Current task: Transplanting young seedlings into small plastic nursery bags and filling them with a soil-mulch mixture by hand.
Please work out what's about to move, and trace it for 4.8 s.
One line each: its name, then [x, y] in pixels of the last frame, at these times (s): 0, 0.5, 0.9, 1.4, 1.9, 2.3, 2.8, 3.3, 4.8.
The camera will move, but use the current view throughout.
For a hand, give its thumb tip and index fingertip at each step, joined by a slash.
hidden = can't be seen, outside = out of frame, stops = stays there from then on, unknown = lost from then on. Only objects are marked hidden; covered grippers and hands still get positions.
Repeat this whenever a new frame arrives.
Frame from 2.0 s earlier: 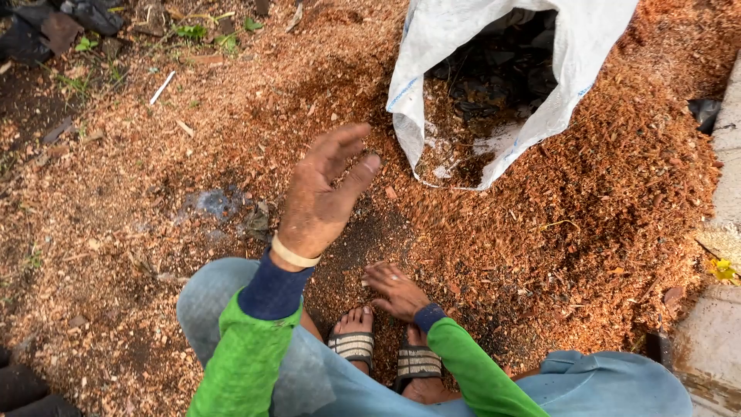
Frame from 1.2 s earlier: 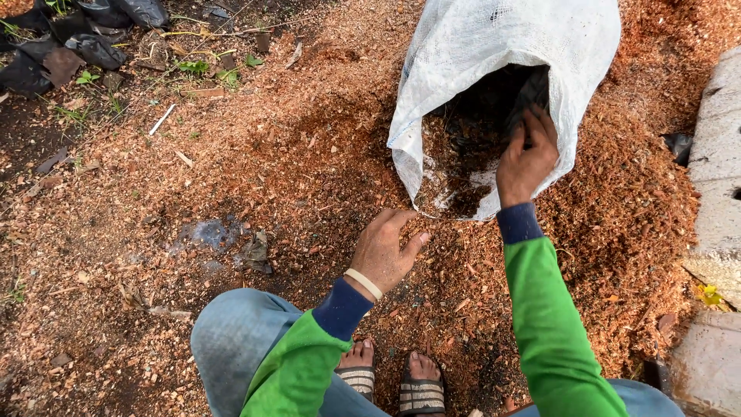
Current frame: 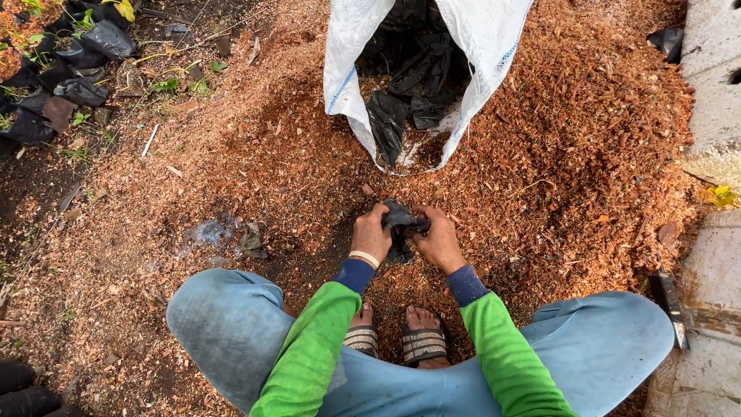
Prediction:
black plastic nursery bag: [401, 228] [399, 226] [396, 233] [392, 224] [367, 225] [386, 226] [403, 218] [381, 211] [421, 237]
left hand: [386, 228]/[386, 212] [374, 232]/[373, 204] [371, 227]/[374, 212] [371, 222]/[366, 219] [346, 220]/[341, 206] [373, 211]/[358, 211] [373, 229]/[370, 202] [365, 205]/[357, 212] [397, 238]/[396, 222]
right hand: [415, 234]/[415, 209] [429, 225]/[419, 214] [417, 226]/[411, 214] [393, 233]/[418, 203] [391, 252]/[391, 240] [425, 202]/[424, 209] [437, 221]/[431, 209] [401, 286]/[380, 275] [468, 243]/[481, 218]

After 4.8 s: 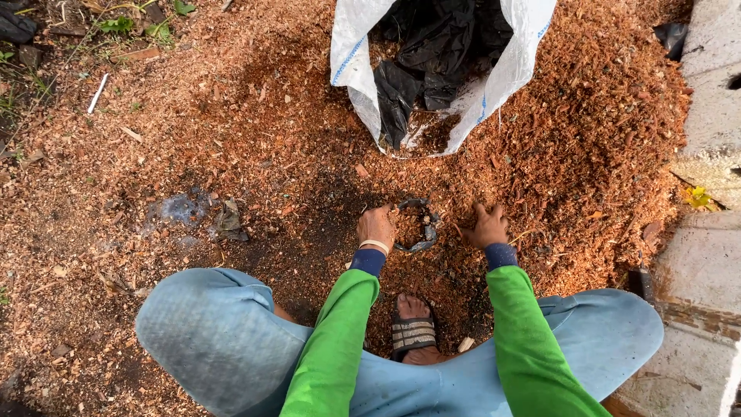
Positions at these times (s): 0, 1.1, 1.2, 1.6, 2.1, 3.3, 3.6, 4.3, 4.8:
left hand: [390, 224]/[389, 208] [390, 230]/[377, 218] [388, 223]/[379, 213] [428, 237]/[416, 217] [388, 247]/[393, 244] [388, 231]/[380, 218] [393, 210]/[386, 199] [388, 230]/[386, 227] [431, 267]/[419, 229]
right hand: [460, 232]/[475, 206] [446, 208]/[443, 204] [442, 209]/[436, 204] [447, 188]/[444, 171] [417, 221]/[409, 198] [420, 226]/[412, 215] [409, 244]/[410, 241] [398, 227]/[397, 221] [417, 220]/[433, 208]

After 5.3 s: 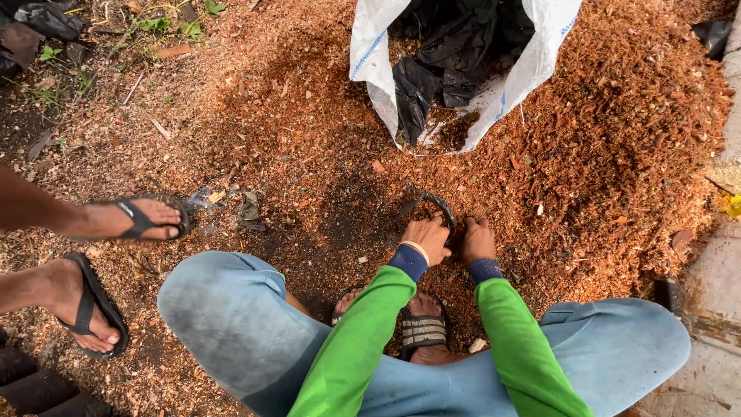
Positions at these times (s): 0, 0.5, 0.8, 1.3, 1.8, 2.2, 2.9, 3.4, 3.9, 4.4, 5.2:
green leafy seedling: hidden hidden hidden hidden hidden hidden hidden outside outside outside [460, 147]
small black plastic root wrapper: hidden hidden hidden hidden hidden hidden hidden outside outside outside [447, 201]
left hand: [450, 252]/[439, 240] [402, 237]/[405, 235] [397, 210]/[395, 222] [386, 211]/[405, 230] [417, 222]/[399, 203] [412, 220]/[404, 209] [413, 219]/[407, 210] [424, 203]/[412, 191] [415, 198]/[411, 181] [449, 215]/[444, 193] [456, 216]/[433, 168]
right hand: [470, 238]/[465, 223] [427, 226]/[415, 221] [427, 226]/[414, 217] [423, 231]/[423, 220] [436, 226]/[419, 220] [426, 226]/[422, 219] [433, 231]/[427, 227] outside outside outside [609, 196]/[616, 151]

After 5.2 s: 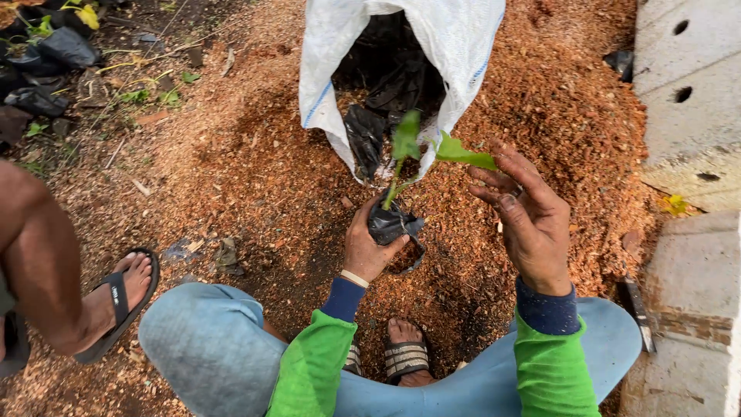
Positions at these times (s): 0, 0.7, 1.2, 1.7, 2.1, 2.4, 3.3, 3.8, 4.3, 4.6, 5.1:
black plastic nursery bag: [404, 255] [404, 255] [404, 255] [404, 255] [397, 250] [407, 253] [393, 250] [391, 255] [397, 248] [400, 248] [393, 238]
green leafy seedling: [398, 174] [325, 212] [323, 215] [319, 213] [363, 208] [415, 232] [441, 230] [386, 230] [407, 224] [407, 224] [401, 264]
small black plastic root wrapper: [391, 222] [378, 211] [427, 202] outside hidden hidden hidden hidden hidden hidden hidden
left hand: [406, 237]/[381, 196] [364, 210]/[365, 207] [336, 204]/[352, 205] [340, 207]/[351, 214] [389, 227]/[384, 228] [401, 254]/[395, 223] [380, 249]/[368, 231] [372, 243]/[368, 240] [373, 244]/[364, 225] [396, 254]/[385, 222] [392, 263]/[388, 261]
right hand: [503, 199]/[502, 162] [403, 214]/[406, 196] [462, 197]/[458, 196] outside [389, 257]/[390, 227] [411, 261]/[403, 244] [419, 244]/[414, 228] [393, 254]/[394, 250] [414, 221]/[417, 218] [491, 183]/[513, 168] [416, 229]/[418, 202]

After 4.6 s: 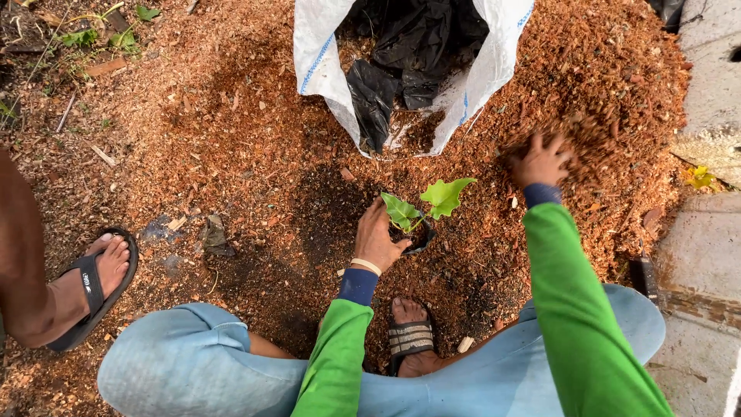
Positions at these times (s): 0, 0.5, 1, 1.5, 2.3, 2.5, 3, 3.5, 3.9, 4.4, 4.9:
green leafy seedling: [420, 212] [413, 255] [412, 245] [414, 226] [420, 208] [402, 203] [404, 219] [411, 220] [411, 224] [412, 218] [411, 216]
left hand: [406, 241]/[394, 204] [402, 251]/[398, 249] [388, 239]/[390, 226] [390, 207]/[384, 198] [402, 228]/[389, 208] [388, 224]/[381, 209] [391, 217]/[379, 204] [395, 206]/[388, 196] [384, 200]/[385, 196] [388, 215]/[373, 205] [398, 230]/[378, 203]
right hand: [510, 155]/[537, 138] [432, 219]/[433, 184] [414, 212]/[397, 211] [424, 227]/[405, 203] [438, 225]/[455, 199] [416, 232]/[419, 211] [434, 244]/[427, 237] [483, 170]/[482, 169] [446, 204]/[436, 185] [430, 229]/[426, 215] [440, 235]/[442, 212]

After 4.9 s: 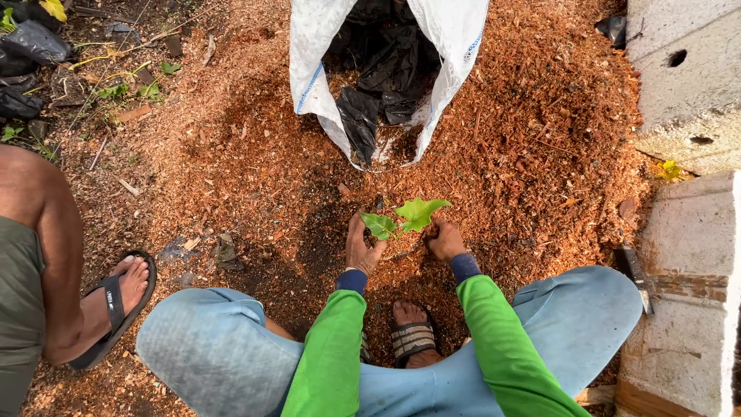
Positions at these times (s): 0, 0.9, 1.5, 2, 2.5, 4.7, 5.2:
black plastic nursery bag: [399, 234] [399, 230] [404, 228] [399, 234] [397, 225] outside outside
green leafy seedling: [401, 221] [400, 214] [397, 220] [403, 228] [400, 218] outside outside
left hand: [389, 233]/[369, 211] [387, 223]/[367, 221] [385, 220]/[377, 218] [377, 216]/[379, 210] [389, 223]/[387, 212] outside outside
right hand: [431, 241]/[431, 220] [418, 230]/[427, 196] [433, 221]/[425, 201] [421, 234]/[419, 218] [405, 215]/[395, 200] unknown

